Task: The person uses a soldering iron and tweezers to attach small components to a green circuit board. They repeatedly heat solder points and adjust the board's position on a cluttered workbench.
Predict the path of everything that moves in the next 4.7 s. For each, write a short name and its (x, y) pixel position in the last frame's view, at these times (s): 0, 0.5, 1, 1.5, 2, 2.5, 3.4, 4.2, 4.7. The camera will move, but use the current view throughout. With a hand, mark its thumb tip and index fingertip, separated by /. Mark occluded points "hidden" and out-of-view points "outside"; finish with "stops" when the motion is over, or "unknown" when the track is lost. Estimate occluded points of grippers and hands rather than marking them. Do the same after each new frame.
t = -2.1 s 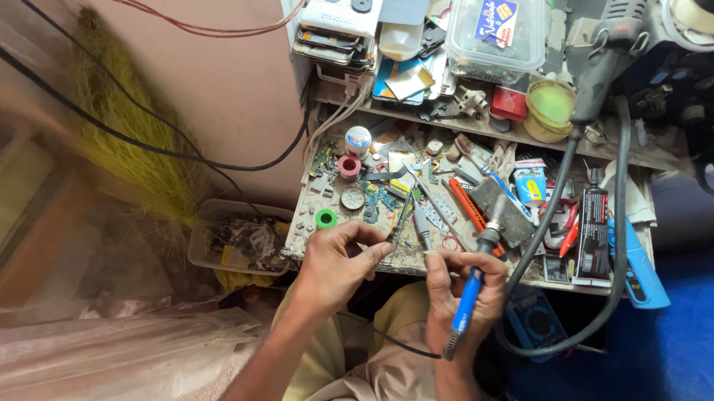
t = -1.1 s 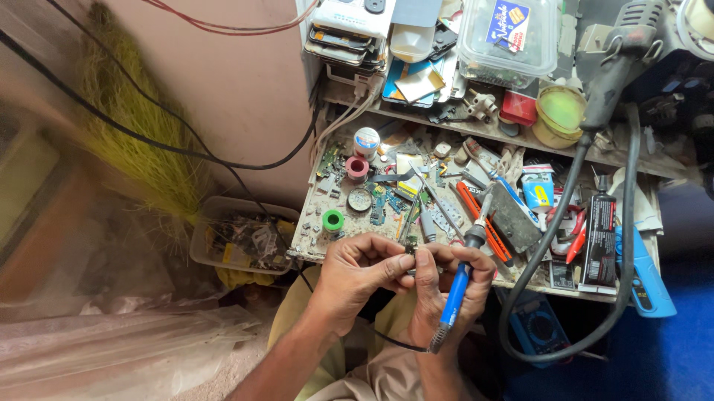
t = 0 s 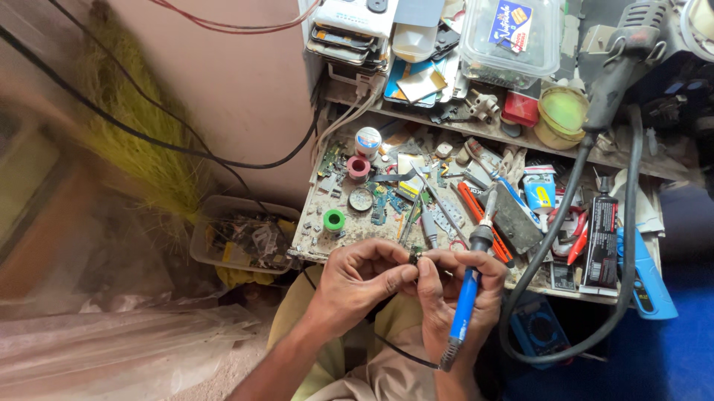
blue soldering iron: (470, 290) (474, 299) (474, 299) (477, 307) (475, 294) (476, 294) (468, 280) (459, 277) (457, 281)
small green circuit board: (415, 255) (416, 259) (419, 258) (414, 262) (414, 264) (417, 267) (412, 256) (412, 238) (404, 248)
left hand: (406, 272)/(408, 262) (407, 274)/(406, 264) (409, 277)/(407, 263) (404, 277)/(405, 267) (406, 278)/(405, 268) (408, 282)/(407, 268) (398, 268)/(409, 260) (398, 238)/(408, 233) (397, 256)/(401, 254)
right hand: (425, 267)/(462, 255) (426, 274)/(463, 265) (428, 274)/(470, 267) (425, 278)/(468, 271) (426, 278)/(468, 263) (424, 279)/(466, 264) (421, 267)/(452, 254) (418, 264)/(447, 251) (416, 269)/(447, 257)

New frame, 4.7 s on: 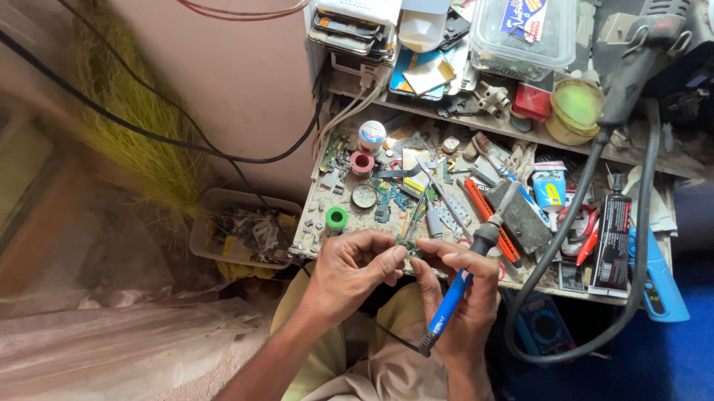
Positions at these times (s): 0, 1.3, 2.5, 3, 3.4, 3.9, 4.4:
blue soldering iron: (461, 281) (456, 297) (461, 290) (458, 299) stops
small green circuit board: (406, 245) (408, 257) (406, 248) (405, 257) (404, 259) (402, 260) (398, 263)
left hand: (399, 253)/(403, 252) (402, 255)/(401, 262) (400, 255)/(404, 256) (400, 259)/(400, 262) (400, 263)/(400, 267) (386, 257)/(398, 265) (380, 269)/(385, 269)
right hand: (418, 268)/(451, 256) (411, 274)/(448, 274) (413, 269)/(453, 269) (407, 273)/(450, 277) (408, 279)/(453, 283) (414, 282)/(457, 279) (407, 281)/(451, 277)

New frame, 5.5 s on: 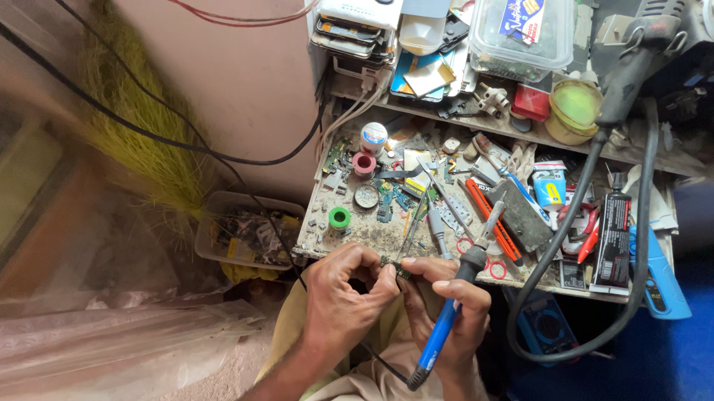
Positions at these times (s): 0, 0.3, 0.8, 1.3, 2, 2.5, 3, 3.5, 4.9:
blue soldering iron: (452, 306) (453, 305) (457, 300) (455, 303) (454, 299) (455, 303) (455, 302) (453, 300) (436, 298)
small green circuit board: (395, 267) (395, 268) (401, 274) (398, 276) (397, 278) (396, 281) (395, 287) (389, 289) (375, 290)
left hand: (390, 269)/(376, 274) (385, 270)/(377, 271) (374, 288)/(395, 267) (381, 293)/(394, 275) (373, 298)/(390, 280) (369, 303)/(387, 284) (371, 307)/(387, 288) (367, 313)/(364, 307) (367, 296)/(370, 287)
right hand: (399, 285)/(443, 284) (401, 285)/(444, 283) (403, 289)/(446, 278) (403, 293)/(443, 284) (402, 296)/(442, 279) (402, 300)/(442, 285) (399, 303)/(442, 283) (394, 301)/(442, 277) (386, 297)/(422, 276)

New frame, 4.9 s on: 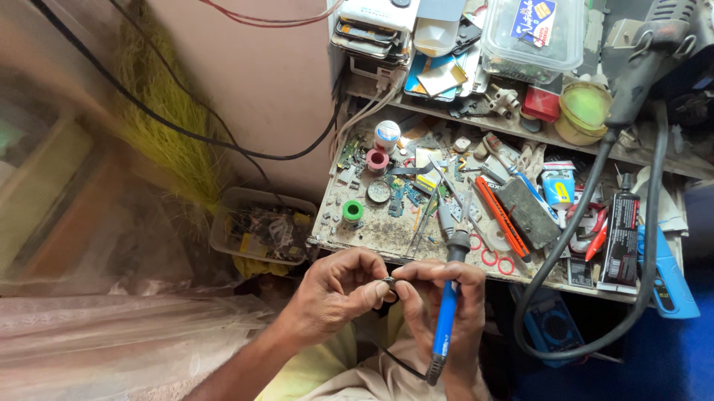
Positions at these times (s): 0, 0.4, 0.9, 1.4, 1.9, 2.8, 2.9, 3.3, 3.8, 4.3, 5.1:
blue soldering iron: (450, 293) (453, 298) (439, 307) (361, 287) (330, 278) (323, 275) (323, 275) (324, 273) (322, 259) (324, 263) (550, 277)
small green circuit board: (389, 283) (391, 286) (323, 267) (298, 253) (301, 247) (300, 240) (299, 240) (298, 242) (297, 241) (298, 241) (302, 245)
left hand: (382, 289)/(384, 280) (384, 294)/(384, 280) (314, 267)/(315, 267) (292, 246)/(291, 250) (296, 242)/(293, 245) (296, 244)/(300, 233) (297, 244)/(299, 233) (296, 243)/(297, 231) (297, 238)/(302, 229) (301, 238)/(297, 245) (299, 240)/(291, 250)
right hand: (400, 290)/(436, 270) (403, 291)/(441, 272) (390, 301)/(428, 283) (327, 286)/(346, 277) (306, 271)/(314, 267) (305, 267)/(305, 262) (304, 265)/(305, 262) (298, 261)/(309, 256) (297, 257)/(308, 243) (300, 260)/(313, 249) (516, 253)/(538, 259)

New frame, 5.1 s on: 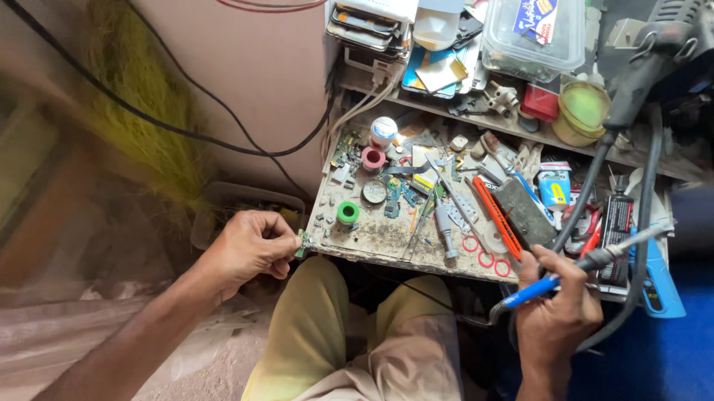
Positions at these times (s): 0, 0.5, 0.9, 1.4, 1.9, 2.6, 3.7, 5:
blue soldering iron: (558, 278) (545, 252) (562, 260) (460, 316) (398, 325) (396, 325) (501, 255) (482, 237)
orange utility knife: (499, 218) (506, 219) (519, 210) (389, 271) (344, 271) (343, 272) (437, 211) (410, 205)
right hand: (523, 254)/(545, 261) (503, 256)/(538, 239) (512, 247)/(556, 243) (428, 297)/(446, 291) (377, 304)/(386, 303) (379, 303)/(385, 303) (467, 235)/(489, 235) (446, 222)/(469, 217)

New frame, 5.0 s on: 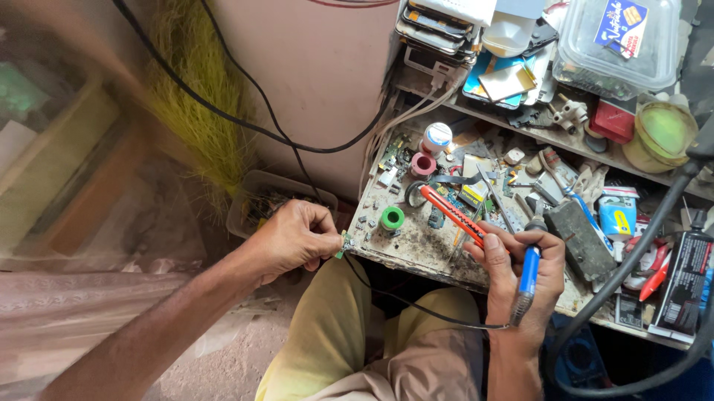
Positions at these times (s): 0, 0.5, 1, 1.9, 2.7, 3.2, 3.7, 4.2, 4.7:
blue soldering iron: (531, 258) (521, 264) (523, 253) (471, 316) (456, 308) (455, 306) (458, 317) (457, 315) (582, 325)
orange utility knife: (455, 216) (457, 213) (449, 214) (396, 268) (385, 262) (385, 262) (386, 270) (386, 269) (528, 249)
right hand: (493, 238)/(518, 235) (483, 240)/(505, 243) (483, 232)/(509, 233) (434, 296)/(458, 293) (420, 287)/(443, 285) (420, 286)/(443, 285) (422, 293)/(447, 294) (419, 291)/(445, 294) (546, 292)/(575, 307)

